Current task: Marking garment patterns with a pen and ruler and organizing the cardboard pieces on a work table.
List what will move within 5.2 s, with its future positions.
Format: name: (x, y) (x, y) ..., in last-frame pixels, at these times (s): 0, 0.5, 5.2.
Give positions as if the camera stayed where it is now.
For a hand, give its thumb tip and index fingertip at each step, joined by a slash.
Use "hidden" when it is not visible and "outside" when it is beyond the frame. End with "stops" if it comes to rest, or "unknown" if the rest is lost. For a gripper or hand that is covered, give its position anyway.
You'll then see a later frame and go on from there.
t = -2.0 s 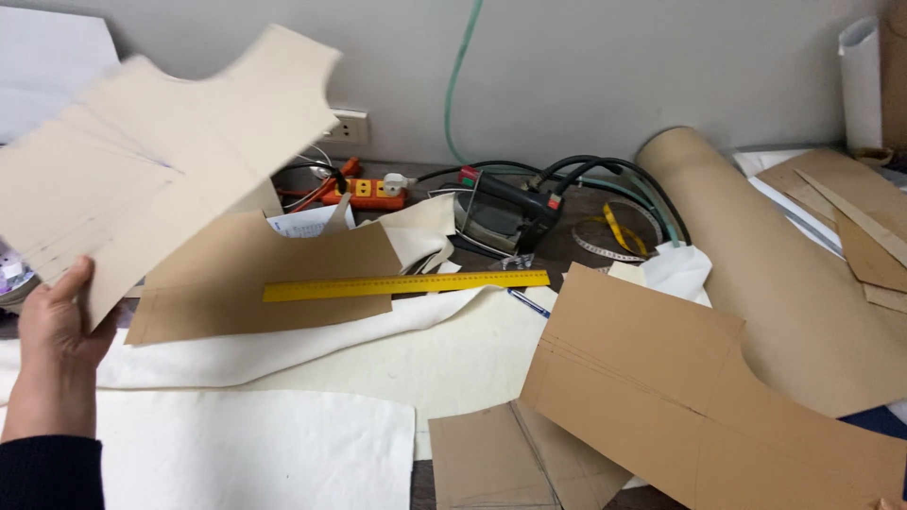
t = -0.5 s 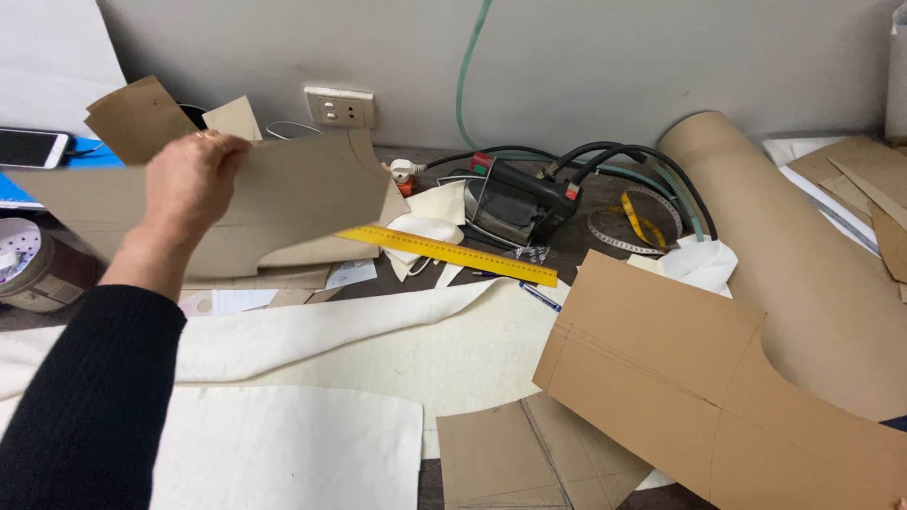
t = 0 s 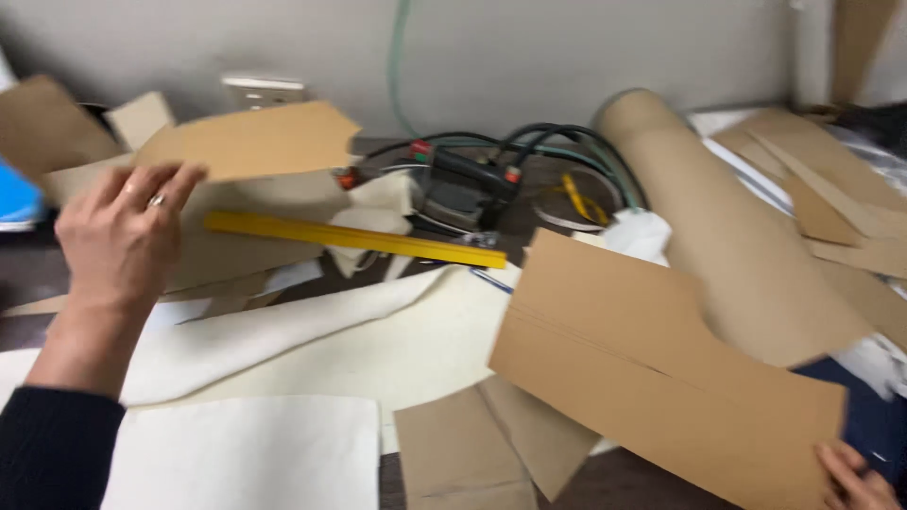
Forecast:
tan cardboard bodice pattern: (234, 147) (223, 234) (223, 234)
long folded white fabric: (213, 347) (165, 357) (341, 460)
left hand: (173, 194)/(202, 173) (321, 350)/(318, 315) unknown
right hand: (821, 457)/(822, 458) (853, 459)/(834, 443) outside

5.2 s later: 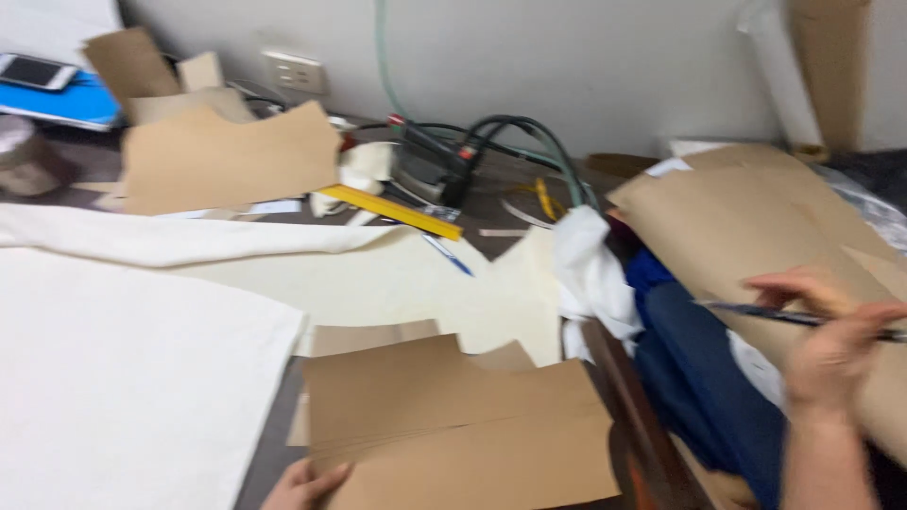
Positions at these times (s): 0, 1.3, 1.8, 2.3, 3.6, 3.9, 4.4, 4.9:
tan cardboard bodice pattern: (227, 160) (227, 160) (227, 160) (227, 160) (223, 135) (216, 134) (183, 101) (216, 146)
black pen: (801, 320) (348, 228) (350, 225) (330, 237) (378, 303) (402, 328) (392, 321) (397, 322)
long folded white fabric: (170, 238) (57, 188) (64, 224) (43, 196) (129, 216) stops
right hand: (889, 314)/(752, 289) (332, 241)/(334, 238) (330, 244)/(329, 228) (309, 254)/(310, 244) (355, 314)/(350, 306) (378, 341)/(373, 330) (368, 331)/(364, 323) (370, 335)/(368, 326)

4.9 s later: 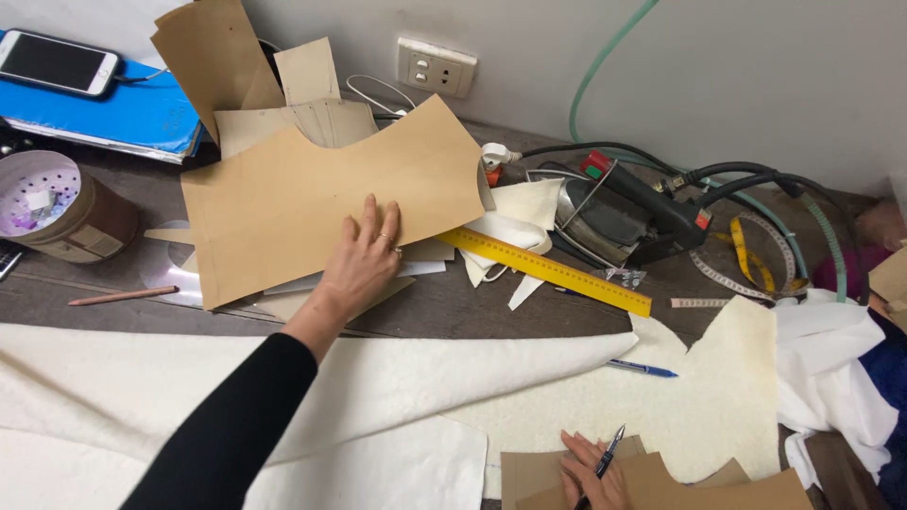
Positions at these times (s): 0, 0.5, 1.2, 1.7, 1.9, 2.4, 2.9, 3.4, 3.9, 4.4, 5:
tan cardboard bodice pattern: (333, 198) (301, 182) (277, 158) (308, 226) (293, 217) (209, 208) (157, 190) (124, 179) (147, 189) stops
plain grey-beige cardboard pattern: (323, 127) (322, 142) (380, 199) (336, 169) (314, 248) (262, 198) (209, 148) (155, 97) (169, 105) stops
black pen: (604, 463) (604, 463) (602, 465) (603, 462) (603, 463) (607, 458) (606, 458) (608, 463) (607, 475) (608, 482) (605, 482)
yellow ruler: (524, 264) (516, 254) (524, 230) (505, 253) stops
bunch of cardboard strips and white paper: (385, 283) (385, 283) (385, 283) (385, 283) (385, 283) (385, 283) (385, 283) (385, 283) (346, 287) (352, 284) (361, 276)
left hand: (392, 257)/(394, 224) (368, 227)/(380, 211) (363, 178)/(363, 174) (357, 282)/(382, 267) (373, 265)/(389, 260) (166, 86)/outside unknown

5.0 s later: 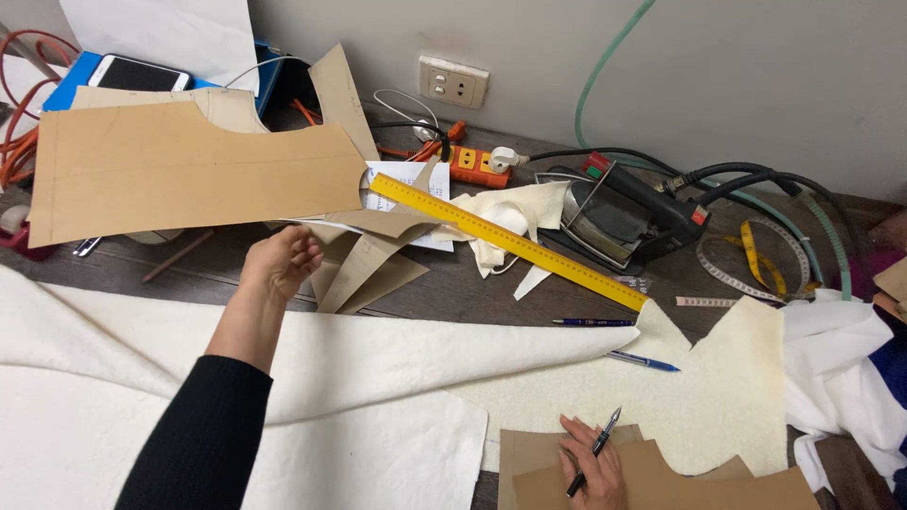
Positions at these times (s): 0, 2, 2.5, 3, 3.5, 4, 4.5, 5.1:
grey-beige darted pattern with pencil lines: (340, 96) (224, 372) (364, 461) outside outside (369, 421) (424, 434) (443, 458)
black pen: (595, 449) (594, 445) (595, 502) outside outside outside outside outside
bunch of cardboard strips and white paper: (371, 234) (374, 261) stops
left hand: (308, 230)/(309, 236) (182, 482)/(190, 476) unknown
right hand: (563, 454)/(559, 444) (564, 450)/(559, 441) (569, 508)/(553, 480) outside outside outside outside outside

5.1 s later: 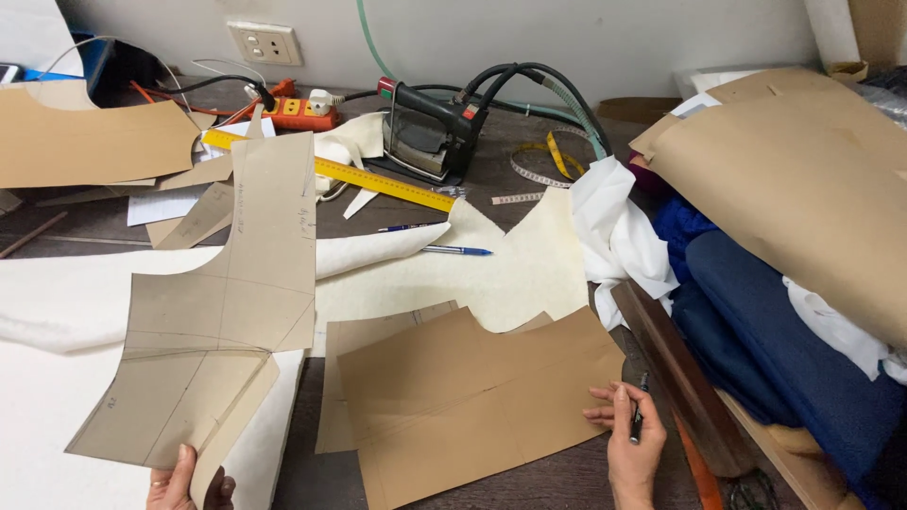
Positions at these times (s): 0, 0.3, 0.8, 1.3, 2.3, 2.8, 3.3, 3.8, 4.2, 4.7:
black pen: (639, 408) (641, 413) (645, 418) (655, 413) stops
left hand: (186, 444)/(183, 439) (194, 437)/(198, 438) (192, 433)/(191, 435) (188, 435)/(188, 446) (191, 441)/(196, 459) (198, 432)/(193, 431) (197, 434)/(196, 435) (199, 436)/(197, 446) stops
right hand: (623, 390)/(610, 388) (626, 392)/(612, 387) (626, 399)/(619, 392) (623, 398)/(631, 388) (615, 404)/(631, 390) (614, 402)/(628, 389) (614, 402)/(628, 389) (614, 401)/(626, 390) stops

